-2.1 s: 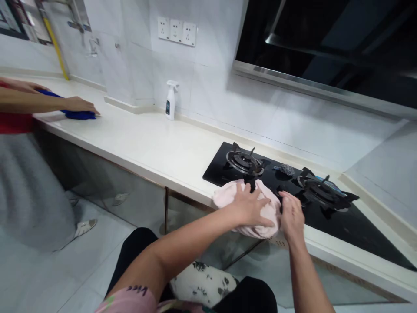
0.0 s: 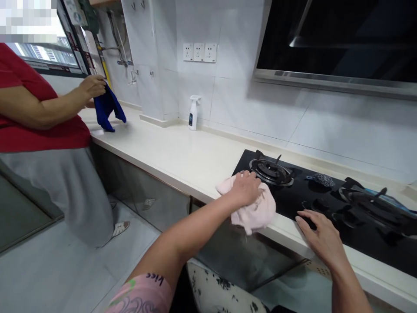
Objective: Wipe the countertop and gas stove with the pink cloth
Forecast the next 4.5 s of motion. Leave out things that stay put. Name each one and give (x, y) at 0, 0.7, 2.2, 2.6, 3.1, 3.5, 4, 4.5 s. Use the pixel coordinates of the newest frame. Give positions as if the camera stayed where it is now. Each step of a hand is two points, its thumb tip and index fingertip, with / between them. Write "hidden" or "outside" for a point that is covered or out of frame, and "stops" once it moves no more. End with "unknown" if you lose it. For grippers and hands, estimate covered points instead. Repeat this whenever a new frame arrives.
pink cloth: (251, 204) (162, 166) (158, 172) (174, 182) (230, 213) (280, 238) (178, 185) (171, 183)
left hand: (264, 190)/(257, 185) (169, 156)/(163, 154) (164, 164)/(161, 163) (175, 189)/(176, 175) (240, 225)/(241, 206) (292, 242)/(294, 233) (180, 190)/(181, 177) (173, 185)/(179, 173)
right hand: (297, 218)/(296, 214) (295, 219)/(294, 215) (294, 221)/(293, 215) (293, 219)/(292, 214) (304, 214)/(298, 208) (311, 214)/(300, 211) (301, 216)/(296, 213) (298, 215)/(292, 212)

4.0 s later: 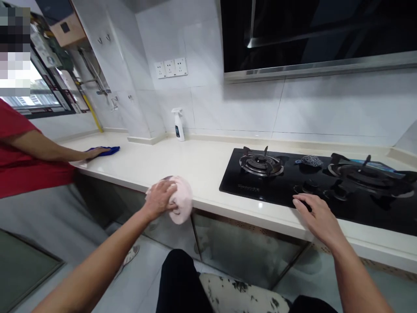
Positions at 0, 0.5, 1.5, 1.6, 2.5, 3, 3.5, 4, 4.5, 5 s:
pink cloth: (175, 198) (168, 197) (236, 215) (224, 211) (235, 199) (237, 200) (316, 219) (367, 232) (236, 198) (326, 216)
left hand: (178, 203)/(177, 189) (171, 199)/(174, 187) (240, 222)/(241, 203) (229, 216)/(230, 199) (237, 189)/(235, 177) (219, 186)/(222, 182) (212, 184)/(210, 184) (217, 184)/(215, 182) (213, 179)/(211, 181) (213, 181)/(210, 181)
right hand: (295, 201)/(292, 199) (292, 201)/(288, 199) (297, 200)/(292, 200) (300, 200)/(294, 199) (232, 202)/(243, 182) (216, 206)/(221, 186) (306, 224)/(310, 214) (334, 218)/(334, 214) (216, 193)/(216, 187) (312, 206)/(307, 201)

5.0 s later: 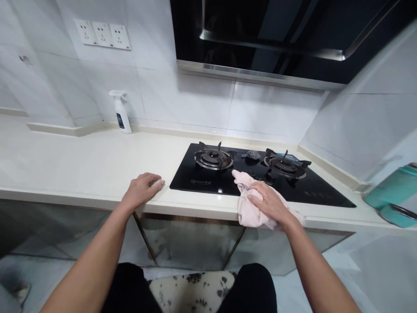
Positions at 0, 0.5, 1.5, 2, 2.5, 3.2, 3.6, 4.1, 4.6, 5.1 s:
pink cloth: (259, 203) (309, 202) (216, 206) (262, 212) (306, 217) (176, 202) (228, 209) (324, 215) (314, 218) (201, 211)
right hand: (250, 196)/(248, 192) (295, 191)/(296, 189) (199, 221)/(192, 210) unknown

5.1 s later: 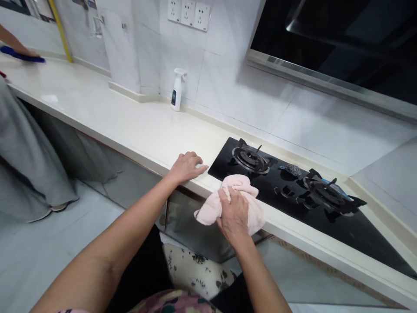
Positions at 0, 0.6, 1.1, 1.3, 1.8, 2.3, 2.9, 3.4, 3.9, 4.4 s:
pink cloth: (231, 203) (256, 197) (227, 186) (213, 178) (216, 181) (233, 187) (191, 167) (207, 150) (181, 143) (156, 151)
left hand: (206, 167)/(202, 166) (206, 167)/(202, 166) (207, 164)/(203, 165) (199, 154)/(200, 158) (219, 174)/(215, 163) (241, 194)/(236, 178) (199, 167)/(197, 159) (221, 153)/(214, 140) (192, 143)/(184, 136) (169, 153)/(162, 145)
right hand: (224, 216)/(221, 192) (252, 195)/(261, 182) (212, 176)/(217, 170) (193, 166)/(196, 160) (240, 190)/(240, 180) (254, 197)/(250, 189) (246, 202)/(248, 190) stops

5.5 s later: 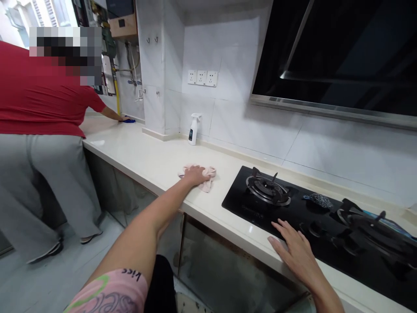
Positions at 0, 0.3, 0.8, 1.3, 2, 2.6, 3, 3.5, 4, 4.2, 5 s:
pink cloth: (201, 177) (161, 173) (205, 214) (240, 232) (148, 179) (227, 229) (238, 239) (156, 186) (173, 196) (203, 215) (248, 207)
left hand: (211, 177)/(204, 170) (176, 172)/(166, 168) (211, 219)/(210, 203) (240, 252)/(244, 236) (144, 190)/(150, 175) (228, 249)/(231, 225) (229, 246)/(234, 238) (153, 194)/(156, 182) (169, 209)/(175, 193) (201, 232)/(205, 210) (237, 214)/(243, 194)
right hand: (272, 238)/(271, 225) (271, 239)/(270, 226) (272, 239)/(272, 226) (282, 238)/(276, 228) (272, 237)/(270, 226) (276, 235)/(269, 225) (277, 237)/(272, 227) (274, 238)/(270, 227) (272, 236)/(268, 225) (273, 236)/(268, 225) (280, 232)/(271, 223)

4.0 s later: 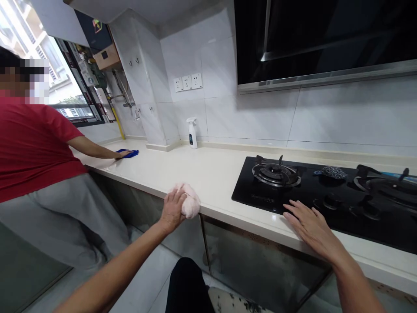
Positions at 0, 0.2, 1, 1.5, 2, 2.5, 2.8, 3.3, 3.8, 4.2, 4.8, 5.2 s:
pink cloth: (186, 200) (217, 212) (257, 195) (262, 197) (263, 197) (262, 197) (264, 197) (263, 198) (245, 203) (230, 197) (279, 200) (282, 197)
left hand: (185, 213)/(187, 197) (219, 228)/(218, 207) (248, 204)/(250, 184) (269, 201)/(256, 189) (271, 202)/(257, 189) (270, 202)/(257, 189) (272, 202)/(257, 189) (269, 201)/(258, 190) (231, 198)/(231, 182) (205, 188)/(204, 185) (209, 187)/(203, 183) (211, 188)/(203, 184)
right hand: (286, 218)/(282, 209) (287, 218)/(282, 209) (293, 213)/(284, 206) (212, 230)/(208, 218) (213, 256)/(200, 242) (185, 264)/(190, 257) (211, 233)/(214, 233) (214, 233)/(209, 227) (256, 211)/(253, 196) (233, 205)/(235, 188) (287, 200)/(291, 199) (285, 201)/(290, 196)

